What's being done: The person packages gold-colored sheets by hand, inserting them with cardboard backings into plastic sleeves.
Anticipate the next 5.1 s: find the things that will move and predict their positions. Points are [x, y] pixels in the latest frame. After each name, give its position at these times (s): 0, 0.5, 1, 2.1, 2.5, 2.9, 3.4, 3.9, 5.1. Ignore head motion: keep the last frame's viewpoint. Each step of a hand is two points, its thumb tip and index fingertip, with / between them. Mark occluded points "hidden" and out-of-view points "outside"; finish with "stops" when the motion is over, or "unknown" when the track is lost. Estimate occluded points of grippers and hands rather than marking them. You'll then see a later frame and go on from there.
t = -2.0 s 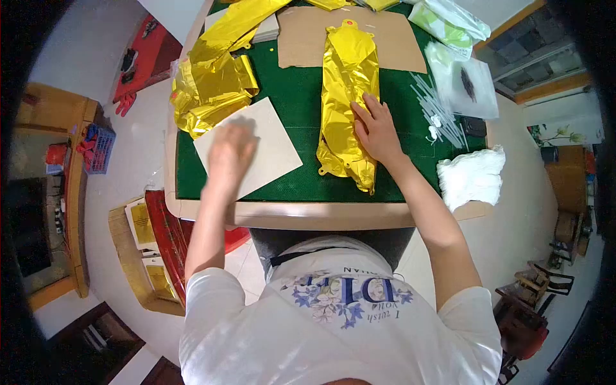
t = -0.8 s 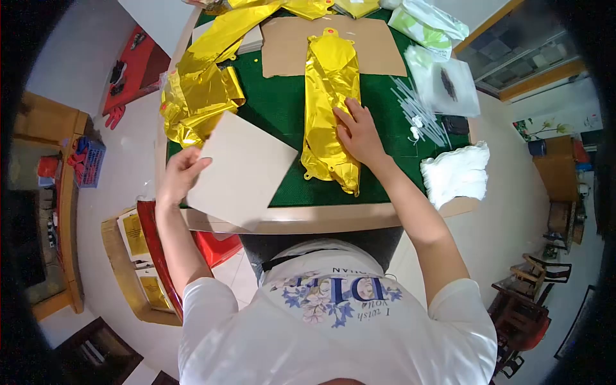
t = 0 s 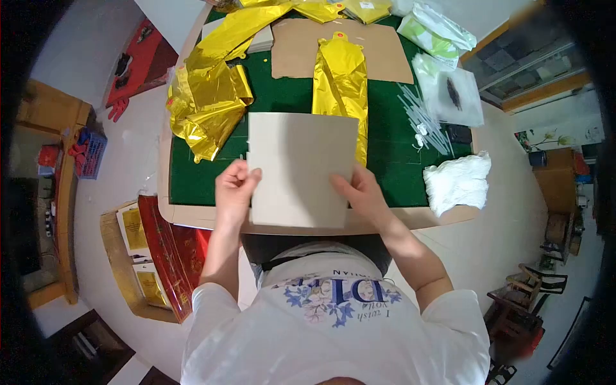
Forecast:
cardboard backing sheet with hang slot: [301, 169] [330, 198] [351, 208] [356, 206] [356, 207] [356, 213] [354, 213] [350, 214] [337, 150]
left hand: [258, 171]/[257, 172] [289, 193]/[293, 182] [293, 206]/[298, 203] [304, 211]/[306, 210] [305, 210]/[309, 208] [299, 210]/[300, 205] [303, 212]/[306, 211] [294, 193]/[298, 193] [296, 199]/[306, 189]
right hand: [332, 180]/[324, 161] [359, 210]/[354, 194] [381, 209]/[374, 193] [383, 209]/[379, 191] [384, 209]/[380, 193] [385, 212]/[378, 193] [383, 213]/[377, 195] [380, 214]/[373, 196] [366, 177]/[364, 169]

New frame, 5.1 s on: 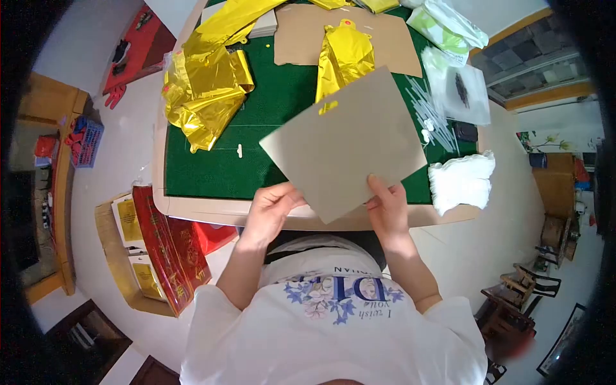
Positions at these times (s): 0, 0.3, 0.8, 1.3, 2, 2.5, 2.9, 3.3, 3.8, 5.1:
cardboard backing sheet with hang slot: [344, 144] [340, 149] [201, 133] [129, 128] [344, 71] [361, 62] [349, 76] [349, 75] [350, 78] [351, 83]
cardboard backing sheet with hang slot: hidden [349, 149] [357, 167] [233, 160] [225, 159] stops
left hand: [298, 195]/[309, 185] [294, 189]/[300, 189] [163, 176]/[164, 171] [108, 196]/[112, 183] [292, 78]/[293, 77] [353, 155]/[357, 135] unknown
right hand: [373, 174]/[371, 165] [378, 176]/[378, 170] [405, 179]/[393, 180] [260, 174]/[250, 180] [387, 102]/[383, 99] [389, 94]/[386, 94] [385, 101]/[389, 95] [364, 112]/[360, 100] [368, 112]/[364, 101] [393, 130]/[391, 116]

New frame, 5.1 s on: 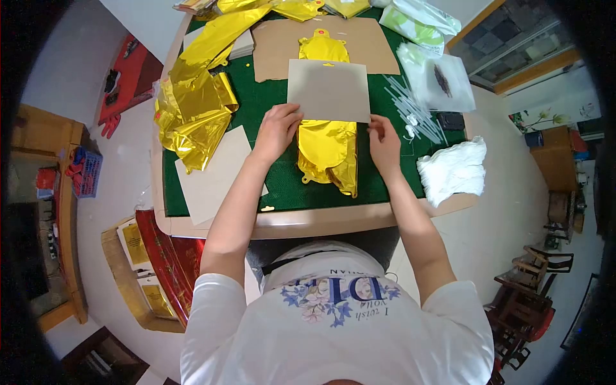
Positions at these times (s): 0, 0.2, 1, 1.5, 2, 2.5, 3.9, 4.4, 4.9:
flat gold foil balloon: [327, 127] [327, 127] [332, 125] [332, 125] [326, 125] [329, 127] [327, 82] stops
right hand: [375, 129]/[372, 116] [372, 143]/[370, 129] [361, 143]/[355, 124] [358, 133]/[349, 119] [354, 133]/[343, 122] [353, 128]/[345, 122] [350, 100]/[356, 103] stops

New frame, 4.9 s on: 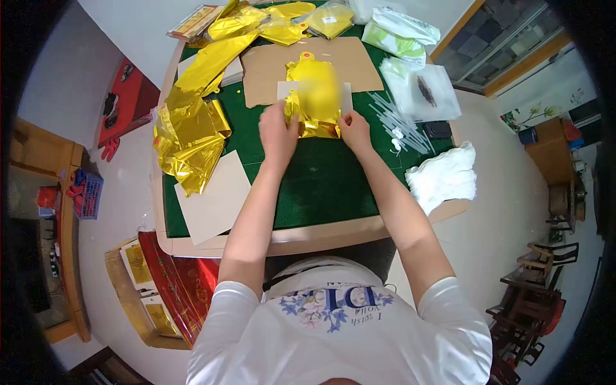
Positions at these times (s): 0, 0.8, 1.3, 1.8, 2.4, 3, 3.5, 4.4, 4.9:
right hand: [339, 119]/[344, 122] [333, 116]/[339, 119] [337, 111]/[341, 117] [336, 110]/[337, 115] [347, 139]/[344, 131] [347, 133]/[346, 133] [342, 136]/[343, 139] [336, 126]/[339, 132] [334, 114]/[337, 123]

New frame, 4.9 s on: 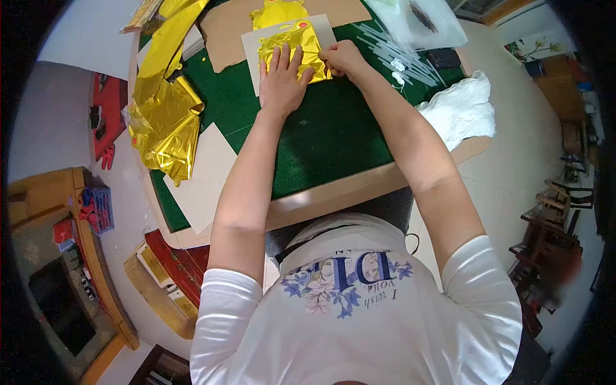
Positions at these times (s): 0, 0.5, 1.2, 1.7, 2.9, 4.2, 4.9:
cardboard backing sheet with hang slot: [291, 52] [291, 52] [291, 52] [293, 54] outside [310, 154] [311, 158]
right hand: [317, 55]/[323, 64] [315, 49]/[320, 58] [315, 37]/[317, 44] [336, 32]/[344, 38] outside [349, 122]/[358, 123] [329, 77]/[333, 79]

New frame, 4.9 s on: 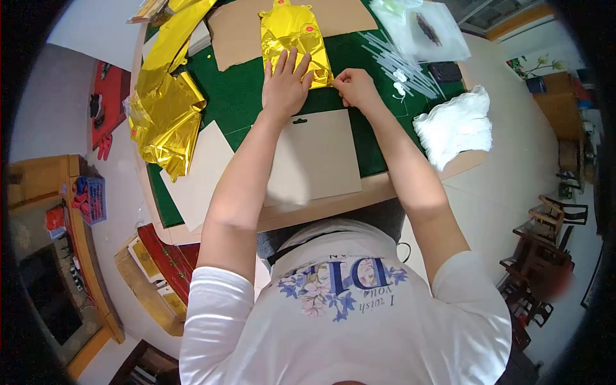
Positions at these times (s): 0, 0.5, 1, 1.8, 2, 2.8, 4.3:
flat gold foil balloon: [294, 46] [298, 53] [298, 58] stops
left hand: [311, 75]/[307, 54] [311, 83]/[311, 62] [313, 87]/[312, 67] [315, 87]/[312, 66] [314, 87]/[313, 66] [317, 87]/[312, 65] [325, 122]/[325, 102]
right hand: [332, 83]/[336, 86] [336, 93]/[341, 95] [348, 117]/[337, 103] [341, 92]/[344, 91] [337, 92]/[345, 93] [345, 117]/[335, 100] [352, 110]/[338, 91]

